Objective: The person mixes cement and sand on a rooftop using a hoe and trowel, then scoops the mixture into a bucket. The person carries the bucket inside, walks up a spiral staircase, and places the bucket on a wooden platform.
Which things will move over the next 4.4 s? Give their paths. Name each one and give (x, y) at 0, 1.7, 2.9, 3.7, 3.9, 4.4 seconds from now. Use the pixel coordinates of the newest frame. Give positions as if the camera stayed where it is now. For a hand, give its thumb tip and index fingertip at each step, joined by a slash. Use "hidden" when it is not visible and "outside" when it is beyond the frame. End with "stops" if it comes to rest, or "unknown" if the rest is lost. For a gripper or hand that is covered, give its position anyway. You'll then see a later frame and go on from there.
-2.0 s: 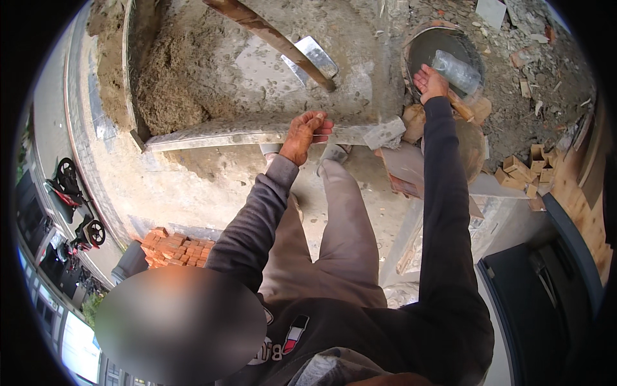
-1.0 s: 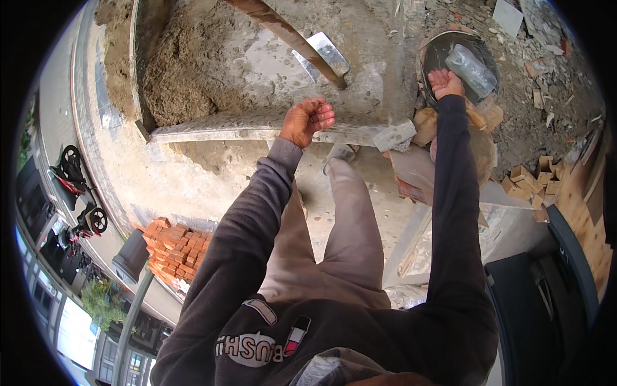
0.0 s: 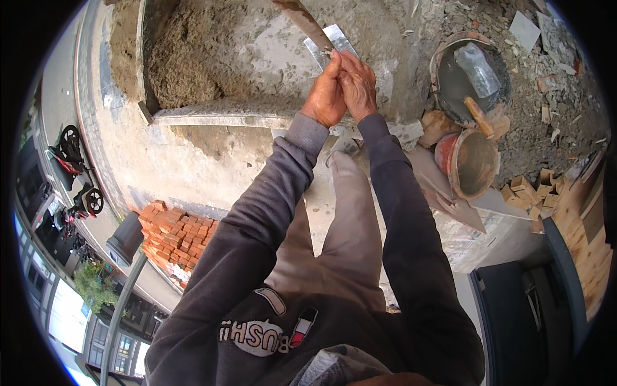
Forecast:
left hand: (334, 59)/(354, 63) (176, 128)/(181, 112) (203, 75)/(207, 71) (213, 91)/(215, 80) (213, 90)/(214, 78) (189, 108)/(187, 99)
right hand: (341, 72)/(339, 56) (343, 164)/(341, 140) (264, 233)/(265, 227) (262, 209)/(262, 207) (284, 205)/(286, 202) (295, 201)/(302, 199)

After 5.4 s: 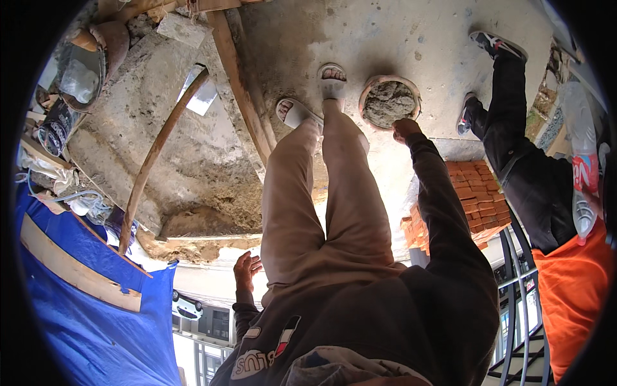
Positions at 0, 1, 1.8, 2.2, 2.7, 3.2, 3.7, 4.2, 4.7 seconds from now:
bucket of cement mortar: (389, 102) (402, 92) (423, 128) (438, 105) (456, 78) (517, 48) hidden hidden hidden
left hand: (248, 258)/(249, 254) (182, 244)/(179, 231) (50, 141)/(51, 128) unknown
right hand: (395, 132)/(397, 131) (416, 122)/(413, 123) (448, 161)/(443, 163) (460, 140)/(452, 137) (490, 92)/(487, 91) (539, 60)/(540, 66) unknown

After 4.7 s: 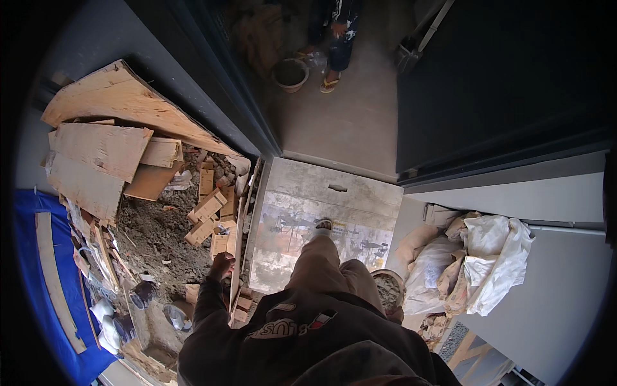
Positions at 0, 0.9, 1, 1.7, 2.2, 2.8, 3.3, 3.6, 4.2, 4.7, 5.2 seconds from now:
bucket of cement mortar: (388, 289) (391, 185) (392, 177) (375, 81) (352, 23) (370, 11) (392, 3) outside outside outside outside
left hand: (234, 259)/(233, 258) (262, 188)/(260, 192) (269, 184)/(267, 190) (278, 132)/(278, 139) (291, 69)/(290, 74) (324, 37)/(326, 39) (306, 9)/(308, 8) outside outside outside outside
right hand: (399, 304)/(395, 302) (403, 194)/(400, 196) (405, 189)/(403, 190) (382, 80)/(382, 81) (354, 21)/(356, 24) (373, 10)/(376, 9) (401, 3)/(401, 1) outside outside outside outside

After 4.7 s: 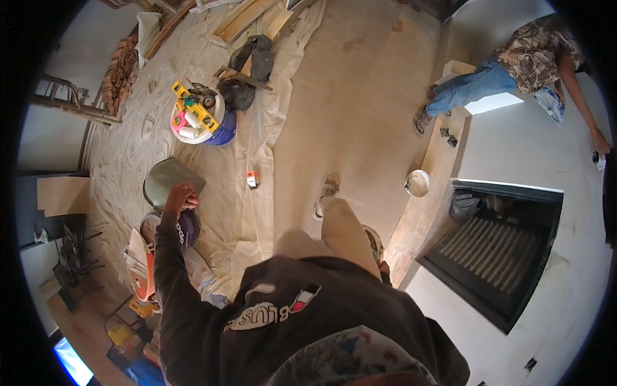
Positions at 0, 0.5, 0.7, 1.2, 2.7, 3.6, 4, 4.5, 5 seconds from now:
bucket of cement mortar: (374, 243) (394, 170) (400, 157) (410, 96) (439, 36) (463, 33) (474, 33) (497, 42) (518, 48)
left hand: (192, 186)/(194, 188) (194, 135)/(195, 138) (208, 111)/(207, 114) outside outside (509, 11)/(511, 13) (532, 24)/(534, 27) (537, 27)/(539, 30) (544, 31)/(546, 33)
right hand: (386, 258)/(384, 261) (411, 184)/(410, 185) (415, 172)/(414, 171) (420, 109)/(420, 107) (442, 41)/(442, 37) (455, 35)/(455, 32) (471, 30)/(472, 27) (496, 41)/(497, 38) (520, 47)/(521, 43)

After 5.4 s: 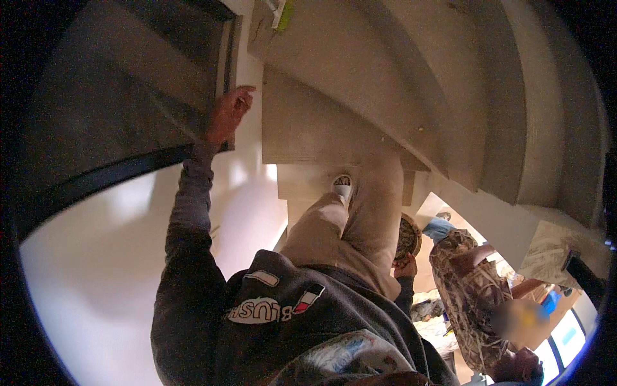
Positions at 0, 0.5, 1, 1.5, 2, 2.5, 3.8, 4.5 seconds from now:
bucket of cement mortar: (408, 239) (421, 245) (412, 223) (412, 221) (420, 191) (449, 141) hidden hidden
left hand: (246, 102)/(254, 92) outside outside outside unknown
right hand: (411, 255)/(407, 253) (416, 268)/(408, 269) (422, 251)/(415, 253) (413, 243)/(405, 238) (420, 224)/(414, 215) (464, 191)/(456, 181) unknown

